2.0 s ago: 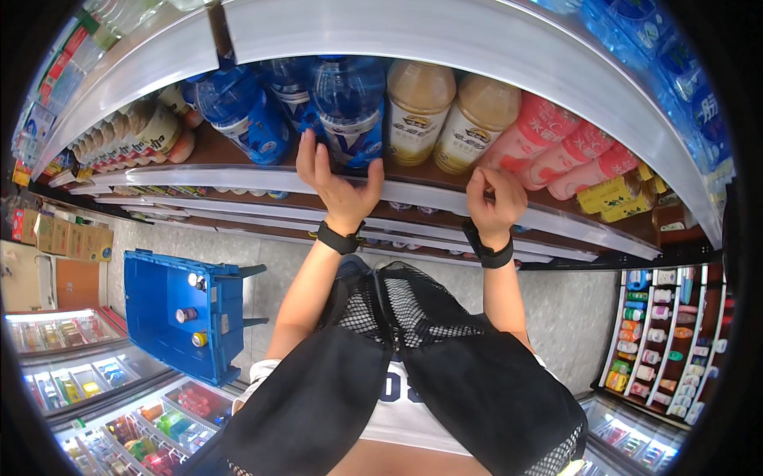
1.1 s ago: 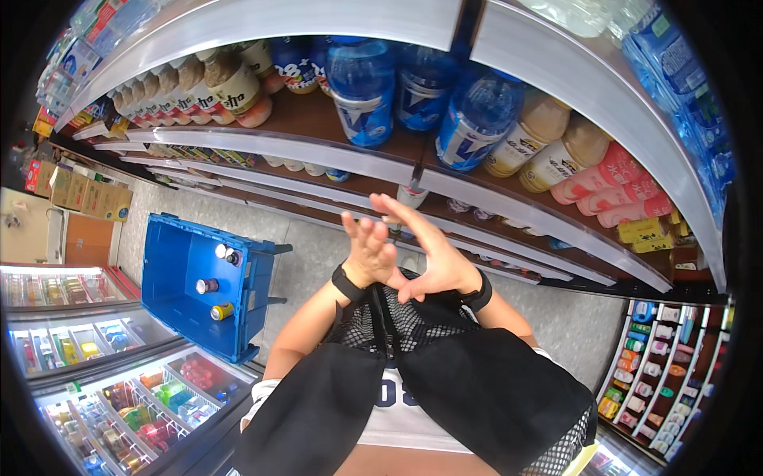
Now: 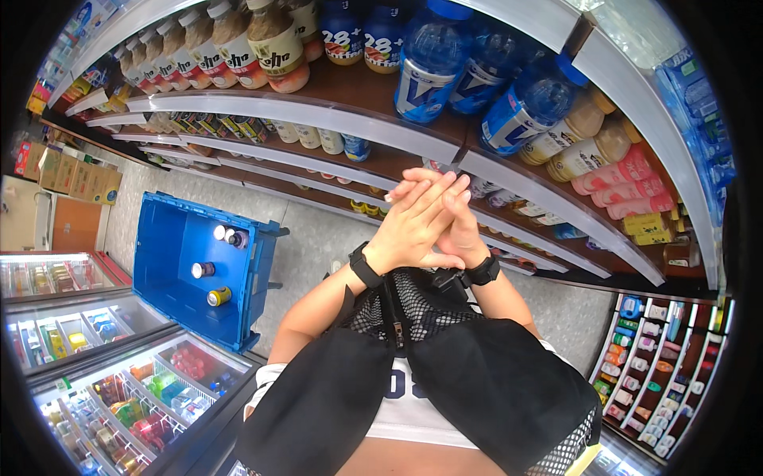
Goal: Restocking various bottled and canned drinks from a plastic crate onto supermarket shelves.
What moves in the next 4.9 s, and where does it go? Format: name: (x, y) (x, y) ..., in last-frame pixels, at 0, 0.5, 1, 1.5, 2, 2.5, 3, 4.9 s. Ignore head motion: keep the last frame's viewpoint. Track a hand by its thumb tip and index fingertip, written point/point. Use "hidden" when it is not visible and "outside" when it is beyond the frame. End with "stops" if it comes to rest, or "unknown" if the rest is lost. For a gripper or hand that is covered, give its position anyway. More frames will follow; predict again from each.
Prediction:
left hand: (464, 263)/(461, 183) (464, 256)/(456, 184) (464, 250)/(459, 186) (456, 247)/(451, 200) (456, 255)/(449, 182) (461, 250)/(452, 180) (463, 260)/(461, 176) (468, 248)/(469, 188)
right hand: (435, 191)/(410, 184) (431, 174)/(434, 198) (465, 158)/(428, 169) (457, 152)/(458, 188) (425, 177)/(403, 160) (405, 188)/(413, 190) (408, 197)/(402, 191) unknown

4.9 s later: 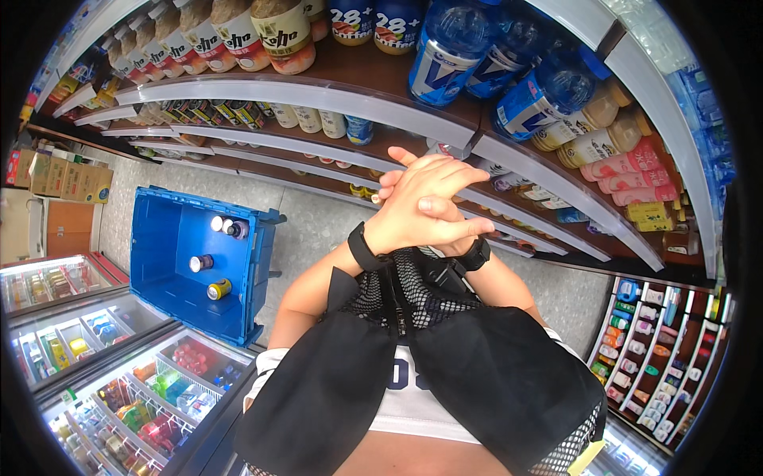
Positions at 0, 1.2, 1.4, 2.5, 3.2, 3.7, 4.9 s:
left hand: (484, 234)/(485, 175) (475, 206)/(481, 169) (477, 219)/(477, 175) (476, 235)/(472, 176) (476, 233)/(473, 177) (468, 229)/(457, 172) (397, 269)/(400, 215)

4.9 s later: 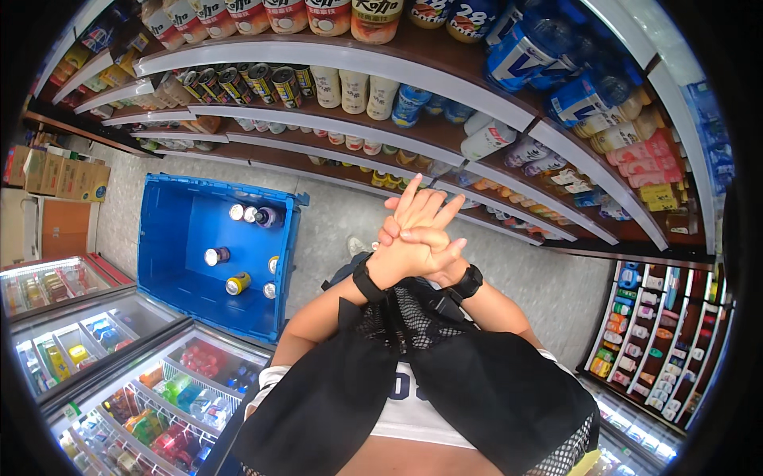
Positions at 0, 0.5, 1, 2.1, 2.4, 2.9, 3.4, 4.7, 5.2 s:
purple drink bottle with black cap: (268, 217) (268, 217) (268, 217) (268, 217) (274, 212) (253, 230) (316, 305) (526, 188) (508, 156)
left hand: (464, 245)/(463, 194) (484, 319)/(498, 273) (445, 339)/(437, 306) (274, 221)/(254, 215) (294, 210)/(274, 198) (257, 218)/(244, 214) (292, 263)/(279, 242) (516, 203)/(519, 164) (472, 160)/(441, 135)
right hand: (412, 233)/(386, 196) (447, 295)/(427, 260) (435, 297)/(404, 282) (383, 278)/(375, 275) (393, 301)/(385, 297) (386, 310)/(380, 306) (417, 313)/(411, 308) (503, 203)/(524, 171) (499, 166)/(512, 135)

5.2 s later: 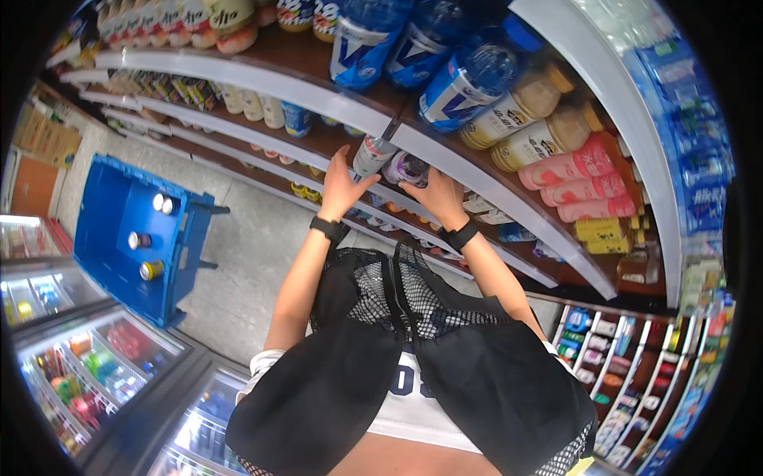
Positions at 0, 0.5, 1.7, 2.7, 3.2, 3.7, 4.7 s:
left hand: (376, 174)/(346, 144) (385, 168)/(361, 142) (364, 208)/(360, 196) (252, 313)/(252, 299) (170, 277)/(170, 268) (158, 249)/(150, 239) (127, 237)/(129, 237)
right hand: (404, 182)/(426, 149) (407, 164)/(419, 146) (380, 252)/(389, 243) (279, 335)/(283, 321) (220, 329)/(222, 315) (164, 321)/(168, 309) (146, 298)/(154, 287)

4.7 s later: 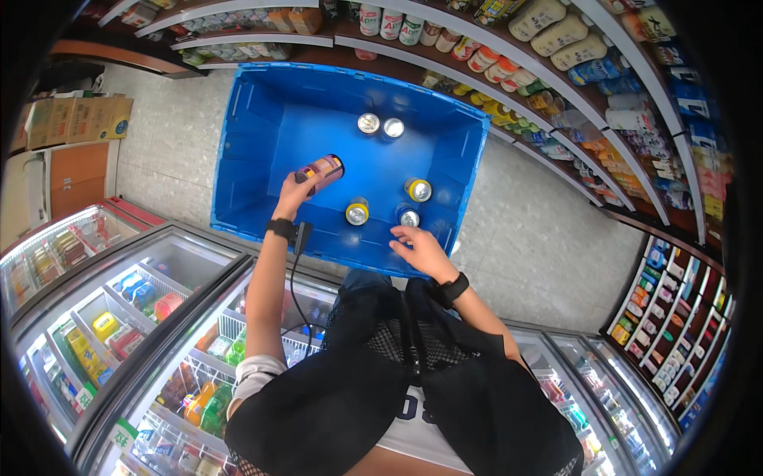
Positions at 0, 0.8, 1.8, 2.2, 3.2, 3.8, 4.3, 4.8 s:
dark red cup with black lid: (320, 174) (472, 213) (581, 295) (620, 252) (691, 220) (698, 199) (698, 204) (702, 210)
left hand: (322, 171)/(308, 172) (455, 239)/(464, 201) (571, 313)/(581, 286) (612, 264)/(614, 240) (680, 224)/(689, 205) (686, 203)/(692, 186) (683, 203)/(689, 189) (686, 207)/(693, 196)
right hand: (392, 242)/(393, 227) (491, 209)/(478, 187) (588, 305)/(595, 283) (619, 263)/(626, 253) (685, 221)/(693, 219) (690, 195)/(696, 190) (690, 200)/(697, 194) (699, 203)/(705, 198)

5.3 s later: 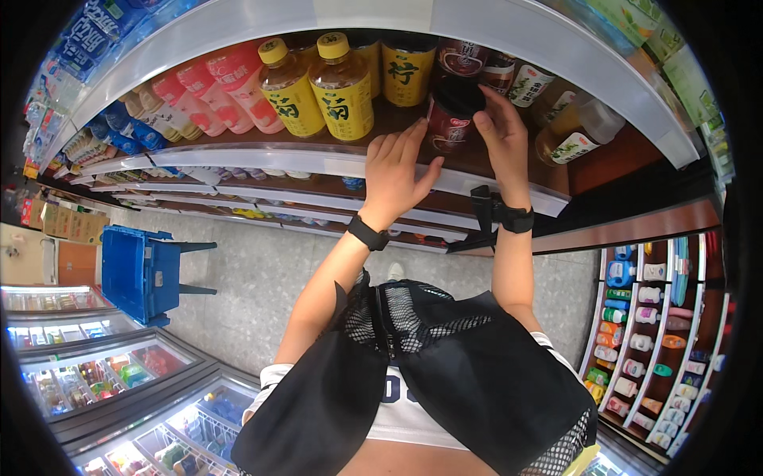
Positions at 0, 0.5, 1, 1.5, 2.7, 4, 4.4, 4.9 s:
yellow drink can: (146, 291) (146, 291) (146, 291) (146, 291) (146, 291) (146, 291) (162, 300) (147, 286)
left hand: (437, 156)/(425, 117) (434, 156)/(420, 118) (374, 161)/(341, 135) (369, 181)/(339, 147) (207, 295)/(206, 292) (165, 291)/(163, 293) (179, 302)/(169, 299) (160, 293)/(149, 291)
right hand: (476, 107)/(479, 87) (478, 108)/(482, 89) (481, 118)/(499, 96) (442, 173)/(448, 157) (211, 298)/(206, 289) (155, 261)/(160, 254) (159, 284)/(168, 279) (160, 291)/(168, 284)

